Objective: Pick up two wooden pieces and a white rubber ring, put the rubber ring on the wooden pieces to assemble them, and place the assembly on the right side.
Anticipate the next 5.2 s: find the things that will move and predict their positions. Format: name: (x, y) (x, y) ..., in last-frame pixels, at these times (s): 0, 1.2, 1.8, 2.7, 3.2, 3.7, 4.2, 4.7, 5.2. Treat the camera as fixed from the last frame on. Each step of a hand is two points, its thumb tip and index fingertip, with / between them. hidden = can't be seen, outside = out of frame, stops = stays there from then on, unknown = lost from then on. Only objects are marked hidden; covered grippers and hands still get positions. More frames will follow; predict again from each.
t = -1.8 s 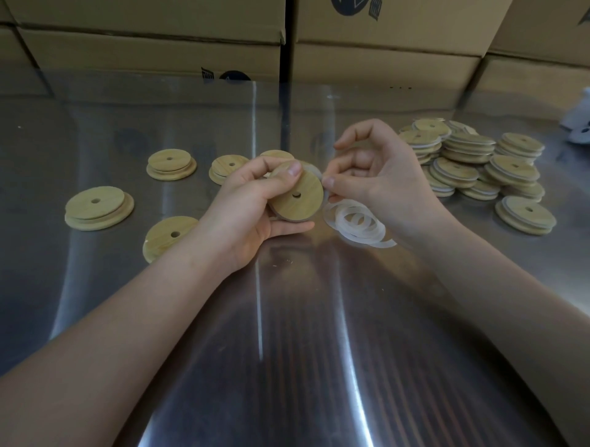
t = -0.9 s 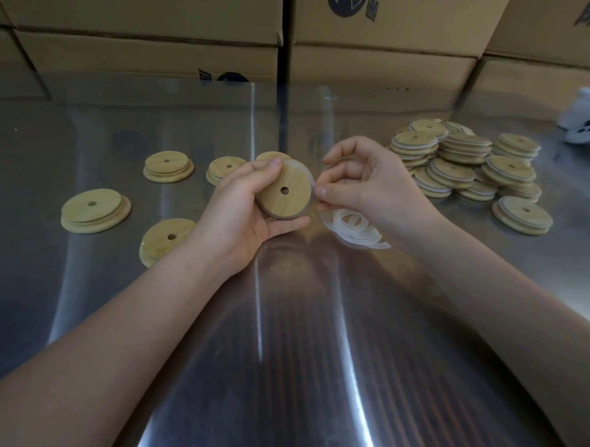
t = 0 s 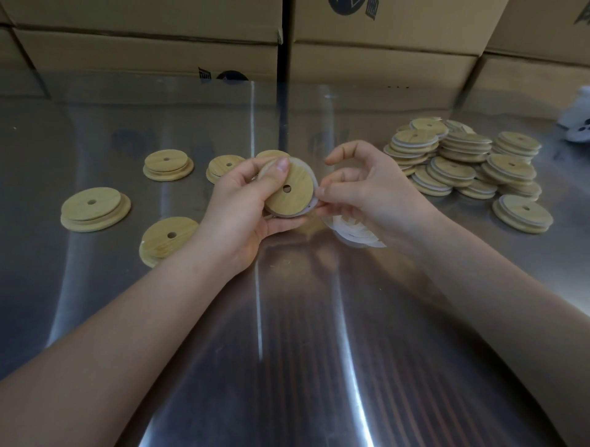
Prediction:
round wooden lid: (288, 188) (294, 191) (320, 172) (445, 153) (442, 154) (444, 150) (448, 154) stops
white rubber ring: (289, 188) (294, 190) (320, 172) (446, 157) (441, 159) (444, 158) stops
round wooden lid: (226, 168) (226, 168) (226, 168) (226, 168) (226, 168) (226, 168) (234, 174) (245, 181) (255, 188)
left hand: (285, 163)/(293, 164) (282, 162)/(306, 161) (288, 159)/(302, 151) (298, 191)/(320, 192) (279, 188)/(304, 185) (262, 198)/(249, 166) (269, 197)/(254, 180) (266, 186)/(276, 178) (266, 192)/(241, 167)
right hand: (314, 193)/(327, 163) (310, 184)/(305, 165) (334, 162)/(331, 154) (475, 136)/(466, 133) (450, 152)/(460, 142) (446, 147)/(475, 130) (354, 191)/(337, 188) (347, 208)/(338, 208) (346, 205)/(339, 205)

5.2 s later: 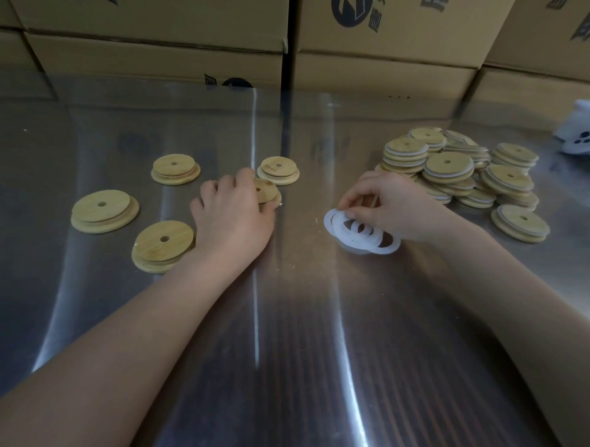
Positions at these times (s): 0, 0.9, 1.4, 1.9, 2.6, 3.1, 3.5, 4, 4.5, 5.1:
round wooden lid: (261, 194) (280, 191) (290, 185) (314, 196) (324, 201) (322, 199) (318, 199) (316, 198) (316, 192) (320, 192)
white rubber ring: (356, 228) (349, 209) (346, 201) (326, 200) (324, 199) (321, 196) (320, 201) (319, 198) stops
left hand: (271, 198)/(247, 172) (306, 213)/(283, 168) (304, 208)/(293, 165) (317, 172)/(321, 172) (320, 197)/(331, 166) (317, 194)/(325, 168) (310, 182)/(311, 183) (310, 184)/(307, 186) (301, 178)/(295, 187) (305, 186)/(292, 189)
right hand: (349, 211)/(342, 211) (344, 188)/(336, 182) (348, 181)/(344, 179) (334, 179)/(334, 174) (335, 173)/(334, 171) (337, 173)/(335, 172) (334, 176)/(331, 176) (332, 175)/(331, 170) (335, 170)/(329, 164) (338, 170)/(328, 162)

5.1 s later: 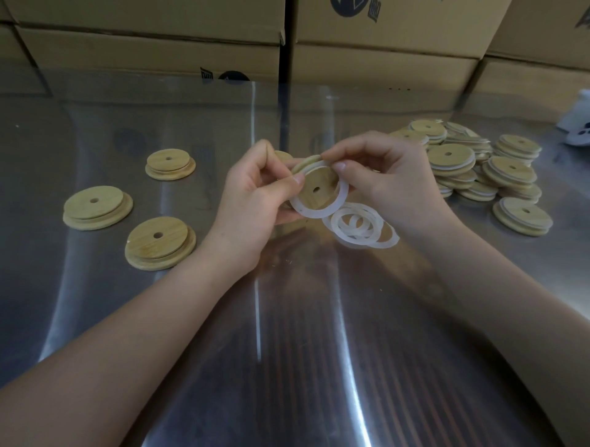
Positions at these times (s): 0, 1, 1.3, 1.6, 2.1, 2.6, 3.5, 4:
round wooden lid: (315, 185) (308, 179) (305, 179) (300, 179) (295, 177) (296, 178) (287, 176) (287, 176)
white rubber ring: (319, 190) (308, 176) (306, 176) (303, 181) (297, 181) (302, 183) (288, 183) (289, 183)
left hand: (301, 180)/(287, 183) (304, 176)/(311, 137) (299, 176)/(309, 144) (299, 180)/(305, 150) (306, 183)/(299, 162) (302, 177)/(294, 164) (309, 189)/(311, 159) (306, 187)/(307, 156)
right hand: (335, 163)/(325, 154) (330, 162)/(330, 151) (331, 166)/(327, 158) (328, 170)/(320, 162) (317, 178)/(318, 171) (327, 171)/(324, 169) (321, 179)/(317, 177) (321, 180)/(318, 178)

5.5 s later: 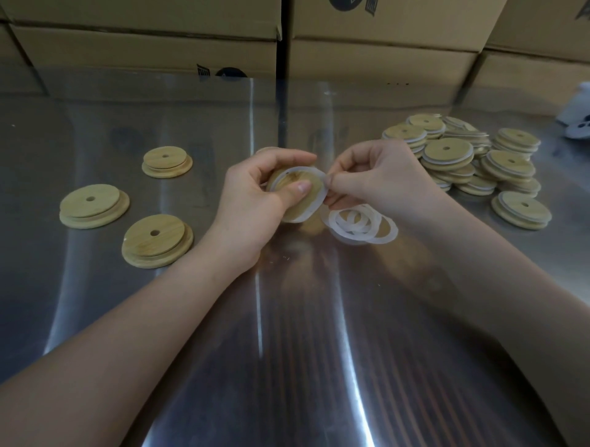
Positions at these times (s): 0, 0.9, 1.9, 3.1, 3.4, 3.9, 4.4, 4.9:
round wooden lid: (294, 193) (293, 187) (298, 182) (293, 178) (292, 182) (292, 180) (287, 184) (293, 183)
white rubber ring: (301, 194) (296, 189) (304, 185) (299, 179) (297, 183) (297, 181) (291, 181) (297, 181)
left hand: (308, 185)/(316, 158) (297, 175)/(295, 157) (301, 173)/(310, 155) (296, 161)/(303, 151) (296, 168)/(305, 157) (297, 168)/(306, 155) (284, 159)/(301, 158) (289, 160)/(303, 159)
right hand: (325, 184)/(327, 185) (314, 177)/(318, 175) (326, 173)/(328, 171) (323, 170)/(325, 171) (320, 176)/(323, 176) (319, 171)/(324, 172) (315, 179)/(318, 164) (323, 180)/(343, 158)

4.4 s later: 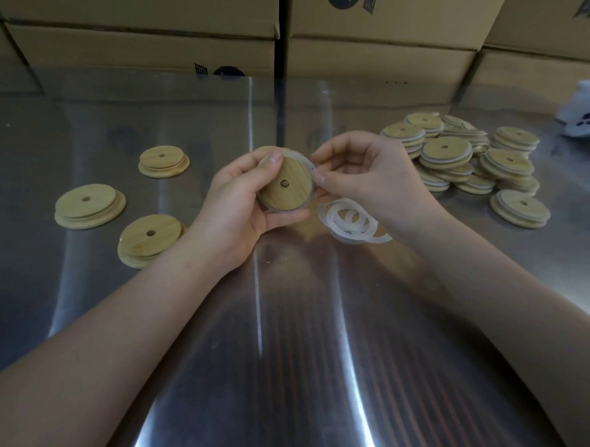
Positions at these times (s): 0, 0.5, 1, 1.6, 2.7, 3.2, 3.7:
round wooden lid: (284, 183) (290, 182) (288, 184) (289, 187) (311, 172) (448, 115) (447, 132)
white rubber ring: (288, 181) (294, 180) (291, 184) (290, 186) (311, 172) (447, 118) (447, 135)
left hand: (281, 158)/(298, 157) (286, 159)/(300, 158) (285, 161)/(297, 160) (288, 163)/(303, 165) (287, 153)/(303, 154) (308, 187)/(324, 197) (325, 206)/(338, 219)
right hand: (312, 178)/(315, 163) (320, 179)/(340, 157) (316, 179)/(335, 157) (317, 177)/(330, 161) (321, 165)/(325, 128) (464, 111)/(466, 107) (451, 129)/(460, 119)

